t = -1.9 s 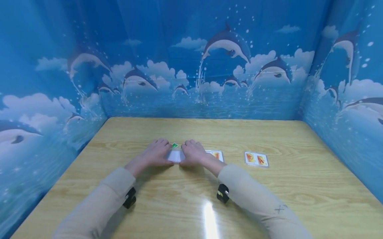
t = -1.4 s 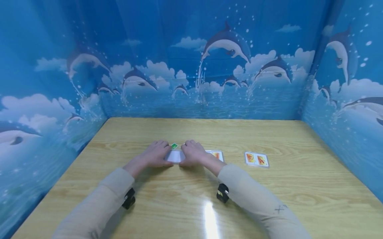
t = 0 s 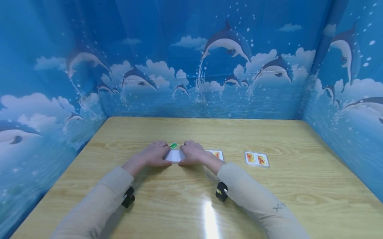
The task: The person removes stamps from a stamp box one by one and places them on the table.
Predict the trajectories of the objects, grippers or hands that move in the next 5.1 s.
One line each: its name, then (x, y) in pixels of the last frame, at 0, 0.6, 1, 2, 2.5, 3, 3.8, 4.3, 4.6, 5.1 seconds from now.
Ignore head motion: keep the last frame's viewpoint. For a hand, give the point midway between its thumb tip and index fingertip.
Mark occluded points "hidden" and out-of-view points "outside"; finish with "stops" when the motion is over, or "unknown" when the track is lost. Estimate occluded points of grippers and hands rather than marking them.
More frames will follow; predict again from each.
left hand: (171, 156) (172, 156) (172, 155) (180, 149) (190, 149) (198, 152) (205, 157) stops
right hand: (179, 157) (179, 156) (181, 155) (199, 147) (208, 146) (214, 151) (216, 155) stops

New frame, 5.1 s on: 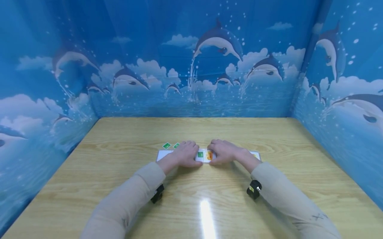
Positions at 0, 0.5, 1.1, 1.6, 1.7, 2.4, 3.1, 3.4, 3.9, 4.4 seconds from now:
clear plastic stamp box lid: (205, 155) (205, 156) (205, 154) (205, 154) (205, 154) (205, 154) (207, 153) (213, 151) (216, 158) (210, 169)
right hand: (208, 157) (208, 157) (208, 155) (208, 155) (208, 155) (208, 155) (211, 152) (217, 151) (219, 157) (215, 169)

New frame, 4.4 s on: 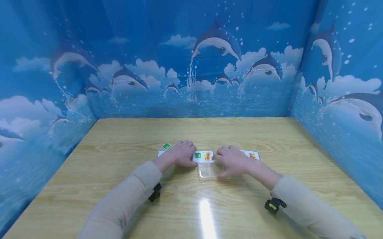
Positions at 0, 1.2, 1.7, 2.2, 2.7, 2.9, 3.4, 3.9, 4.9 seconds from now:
clear plastic stamp box lid: (210, 169) (205, 176) stops
right hand: (214, 169) (208, 161) (207, 145) (208, 147) (206, 151) (206, 153) (206, 156) (206, 155) (212, 151)

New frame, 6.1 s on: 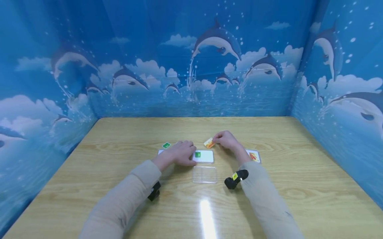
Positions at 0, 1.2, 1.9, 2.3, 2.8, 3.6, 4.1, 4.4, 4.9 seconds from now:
right hand: (213, 141) (211, 144) (213, 140) (208, 140) (201, 147) (197, 154) stops

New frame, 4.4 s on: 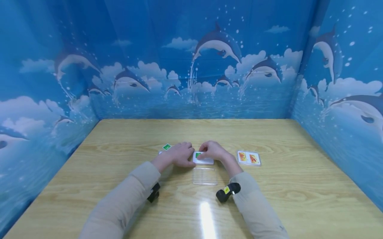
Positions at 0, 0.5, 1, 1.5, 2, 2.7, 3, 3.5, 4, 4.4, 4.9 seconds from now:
green stamp: (198, 156) (198, 155) (199, 153) (199, 153) (200, 145) (198, 141) (198, 144) stops
left hand: (194, 159) (194, 159) (195, 159) (195, 159) (194, 159) (194, 160) (194, 159) (194, 159) (194, 159) (194, 156) (188, 147)
right hand: (198, 155) (198, 154) (200, 153) (202, 151) (203, 145) (201, 141) (201, 143) (201, 143) (201, 142) (202, 140) (205, 139)

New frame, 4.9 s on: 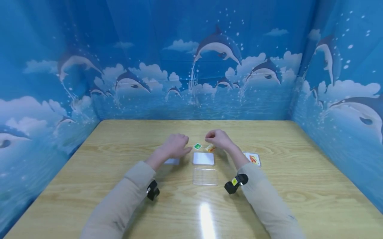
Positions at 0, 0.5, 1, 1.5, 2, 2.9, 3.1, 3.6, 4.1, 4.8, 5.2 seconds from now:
clear plastic stamp box lid: (205, 177) (205, 177) (205, 177) (205, 177) (205, 177) (205, 176) (205, 176) (205, 176) (205, 175) (205, 170) (204, 163)
left hand: (188, 147) (182, 144) (180, 145) (186, 154) (193, 164) (199, 176) (200, 176) (201, 178) (201, 177) (198, 170) (196, 166)
right hand: (205, 140) (208, 143) (215, 148) (218, 155) (216, 163) (212, 174) (212, 174) (210, 175) (212, 176) (211, 169) (209, 164)

